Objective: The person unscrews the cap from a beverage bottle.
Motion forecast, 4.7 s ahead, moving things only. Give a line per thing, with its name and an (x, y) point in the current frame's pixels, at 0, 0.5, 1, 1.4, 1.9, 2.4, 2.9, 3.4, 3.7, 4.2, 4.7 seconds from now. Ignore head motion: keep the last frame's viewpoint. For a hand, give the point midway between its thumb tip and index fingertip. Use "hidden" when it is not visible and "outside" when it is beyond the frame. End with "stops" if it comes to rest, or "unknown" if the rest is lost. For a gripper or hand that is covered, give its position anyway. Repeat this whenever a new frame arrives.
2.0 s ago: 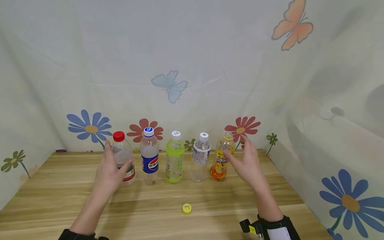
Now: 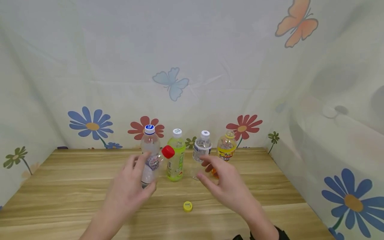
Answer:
clear water bottle with red label: (148, 172) (159, 186) (163, 194) (168, 198) (168, 197) (165, 198) (164, 198) (162, 196) (160, 193) stops
red bottle cap: (168, 152) (186, 168) (195, 178) (196, 177) (197, 178) (195, 179) (194, 180) (193, 180) stops
left hand: (158, 165) (173, 178) (180, 187) (182, 189) (182, 190) (181, 191) (180, 191) (178, 189) (175, 186) stops
right hand: (200, 166) (196, 166) (192, 175) (194, 177) (194, 177) (193, 178) (193, 180) (192, 180) stops

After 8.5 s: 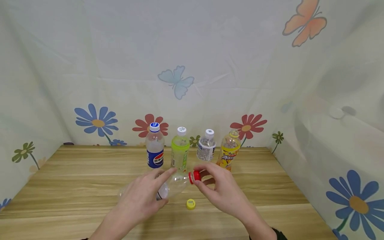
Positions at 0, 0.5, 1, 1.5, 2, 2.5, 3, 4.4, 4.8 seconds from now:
clear water bottle with red label: (163, 190) (163, 190) (162, 190) (154, 182) (144, 169) (140, 165) (135, 162) (132, 156) (130, 156)
red bottle cap: (197, 175) (197, 176) (199, 177) (200, 174) (196, 180) (188, 191) (182, 200) (173, 203) (173, 204)
left hand: (178, 182) (178, 182) (177, 182) (170, 175) (157, 163) (150, 155) (142, 149) (135, 146) (134, 146)
right hand: (196, 174) (196, 175) (197, 176) (197, 174) (192, 180) (187, 193) (182, 202) (176, 204) (175, 206)

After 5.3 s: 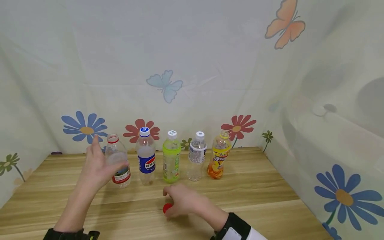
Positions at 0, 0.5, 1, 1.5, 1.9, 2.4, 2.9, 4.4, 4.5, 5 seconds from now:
Pepsi bottle with blue label: (146, 157) (146, 157) (146, 157) (146, 157) (147, 157) (146, 159) (146, 167) (157, 187) stops
white and blue Pepsi cap: (145, 131) (145, 131) (145, 131) (145, 131) (144, 131) (149, 134) (160, 143) (183, 170) stops
left hand: (118, 148) (132, 142) (150, 144) (150, 145) (151, 144) (153, 145) (159, 156) (174, 179) (174, 178) (169, 181)
right hand: (169, 204) (175, 194) (179, 190) (180, 189) (180, 189) (179, 186) (179, 179) (183, 169) stops

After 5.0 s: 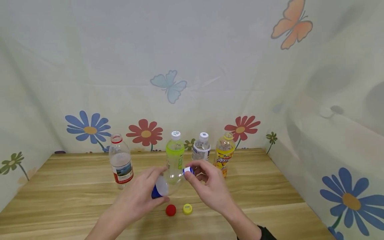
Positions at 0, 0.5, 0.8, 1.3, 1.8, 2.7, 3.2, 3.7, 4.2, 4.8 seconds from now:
right hand: (188, 169) (188, 170) (188, 170) (188, 170) (187, 173) (186, 177) (187, 171) (187, 173) (188, 175) (188, 170)

